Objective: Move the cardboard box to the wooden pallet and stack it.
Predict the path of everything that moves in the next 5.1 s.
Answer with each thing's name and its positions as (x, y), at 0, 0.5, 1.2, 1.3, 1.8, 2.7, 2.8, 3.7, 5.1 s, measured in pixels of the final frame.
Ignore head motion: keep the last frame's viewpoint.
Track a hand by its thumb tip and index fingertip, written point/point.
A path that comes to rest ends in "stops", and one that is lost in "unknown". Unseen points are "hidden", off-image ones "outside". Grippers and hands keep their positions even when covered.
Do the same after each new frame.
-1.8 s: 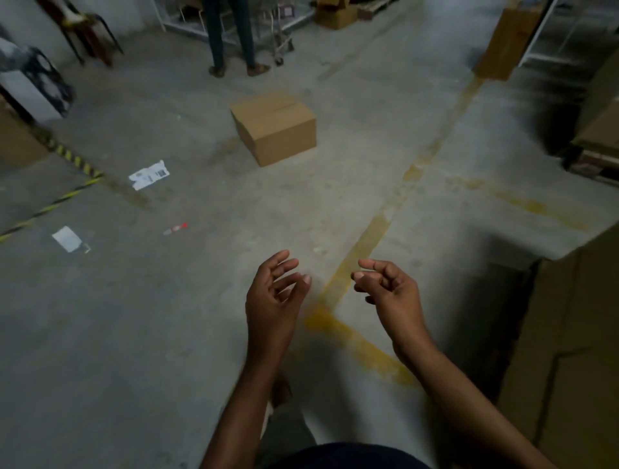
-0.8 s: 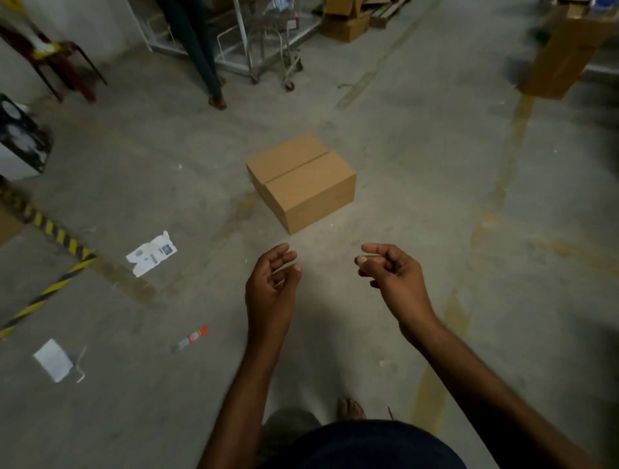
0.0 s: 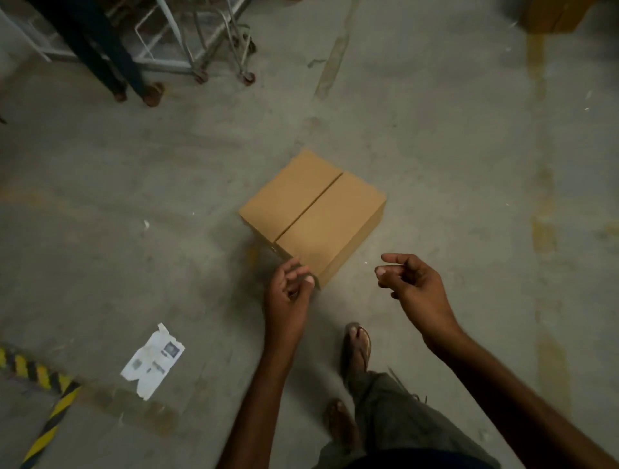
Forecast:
taped brown cardboard box: (332, 226) (332, 226) (341, 224) (341, 227) (349, 231) (366, 243) (368, 244) (377, 250) outside
left hand: (311, 281)/(301, 259) (289, 231)/(286, 220) (290, 235)/(285, 228) (290, 235)/(285, 228) (293, 233)/(296, 232) (331, 245)/(333, 244) (327, 233)/(326, 232) (342, 225)/(342, 233) (526, 239)/(606, 189)
right hand: (382, 270)/(383, 259) (339, 225)/(346, 223) (320, 247)/(337, 250) (321, 250)/(336, 254) (333, 262)/(350, 256) (365, 241)/(380, 254) (370, 244)/(383, 256) (394, 253)/(384, 253) outside

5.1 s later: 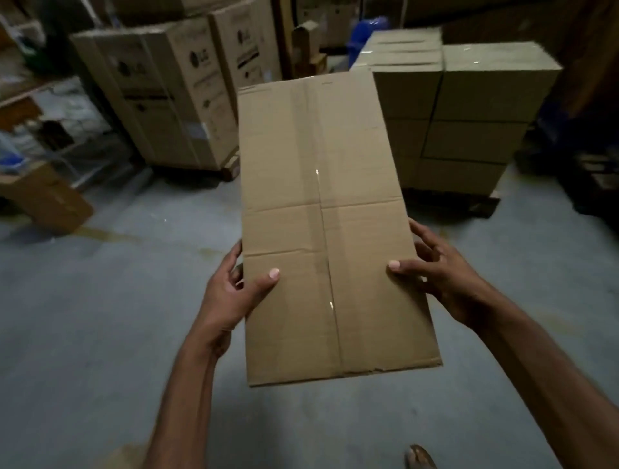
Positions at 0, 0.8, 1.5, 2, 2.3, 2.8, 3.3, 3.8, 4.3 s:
taped brown cardboard box: (327, 227) outside outside outside outside outside outside outside outside
left hand: (284, 270)/(263, 233) outside/(589, 141) outside outside outside outside outside outside outside
right hand: (402, 265)/(411, 214) outside outside outside outside outside outside outside outside

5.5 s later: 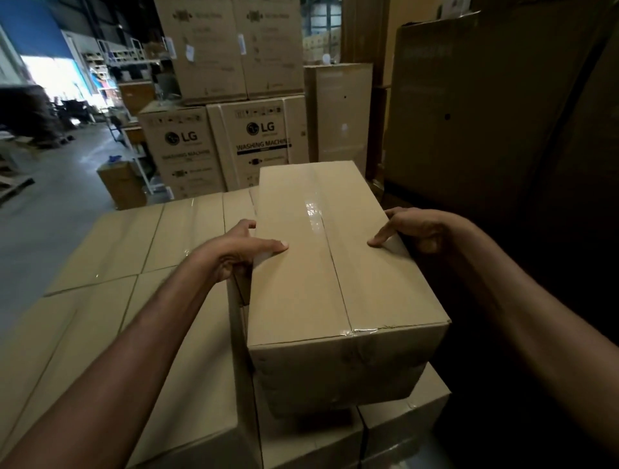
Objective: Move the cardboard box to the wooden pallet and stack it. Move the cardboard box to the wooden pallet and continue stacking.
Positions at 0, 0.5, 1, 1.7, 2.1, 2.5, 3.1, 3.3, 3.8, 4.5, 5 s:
taped brown cardboard box: (337, 280) (340, 298) (334, 315) (297, 313) (289, 315) (293, 318) (288, 328) (287, 329) (291, 326) (230, 394) hidden
left hand: (287, 247)/(259, 227) (291, 284)/(255, 257) (286, 306)/(252, 282) (267, 325)/(243, 310) (260, 333)/(244, 320) (277, 405)/(253, 361) (266, 431)/(251, 370) (265, 432)/(251, 374) (253, 435)/(244, 385) outside outside
right hand: (372, 249)/(368, 226) (363, 271)/(354, 231) (351, 291)/(342, 259) (326, 313)/(324, 282) (319, 317)/(320, 288) (321, 399)/(317, 338) (323, 403)/(318, 342) (322, 404)/(318, 344) (319, 403)/(311, 356) outside outside

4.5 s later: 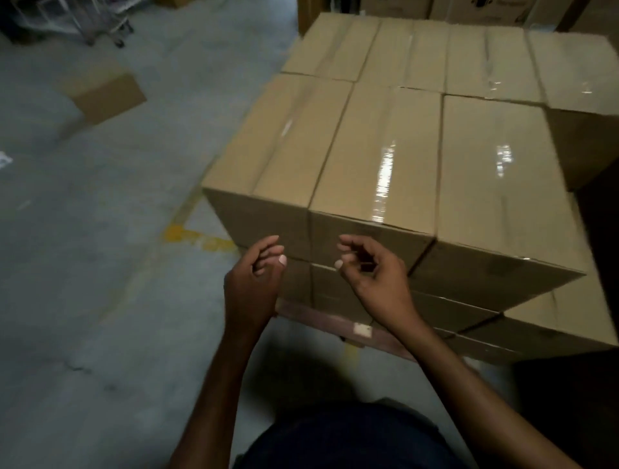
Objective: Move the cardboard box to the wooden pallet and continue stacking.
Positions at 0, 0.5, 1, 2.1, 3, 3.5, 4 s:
left hand: (273, 262)/(267, 240) (120, 255)/(104, 238) (12, 175)/outside outside outside outside (9, 46)/(11, 43)
right hand: (334, 266)/(332, 242) (164, 240)/(160, 224) (65, 163)/(63, 151) outside outside outside (27, 39)/(33, 40)

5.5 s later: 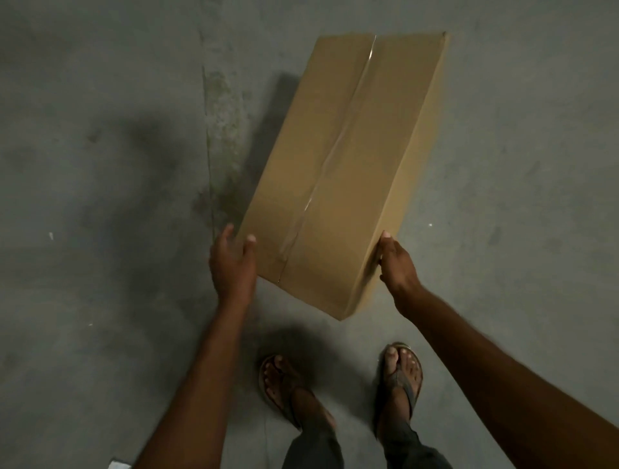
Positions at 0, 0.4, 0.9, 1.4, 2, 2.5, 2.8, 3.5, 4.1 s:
taped brown cardboard box: (343, 169) (362, 176) (420, 244) outside hidden hidden hidden hidden hidden
left hand: (251, 238)/(233, 229) (301, 189)/(293, 200) (471, 162)/(377, 148) unknown
right hand: (390, 230)/(380, 238) (383, 235)/(412, 214) outside unknown

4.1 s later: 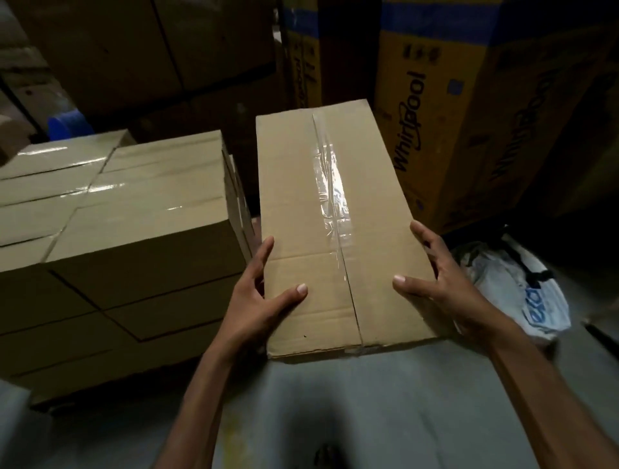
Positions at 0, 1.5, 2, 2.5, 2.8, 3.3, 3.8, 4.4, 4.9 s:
taped brown cardboard box: (340, 232) (268, 76) (226, 61) (206, 71) (199, 82) (202, 105) (192, 114) stops
left hand: (305, 285)/(272, 231) (263, 93)/(243, 82) (225, 74)/(204, 67) (199, 73)/(182, 74) (198, 79)/(178, 87) (201, 101)/(185, 109) (198, 118)/(185, 122) (209, 125)/(197, 127) (223, 127)/(203, 124)
right hand: (389, 276)/(407, 220) (290, 81)/(285, 64) (247, 62)/(240, 49) (209, 58)/(198, 52) (202, 75)/(190, 71) (204, 99)/(192, 97) (201, 111)/(188, 108) (211, 117)/(195, 117) (223, 117)/(198, 117)

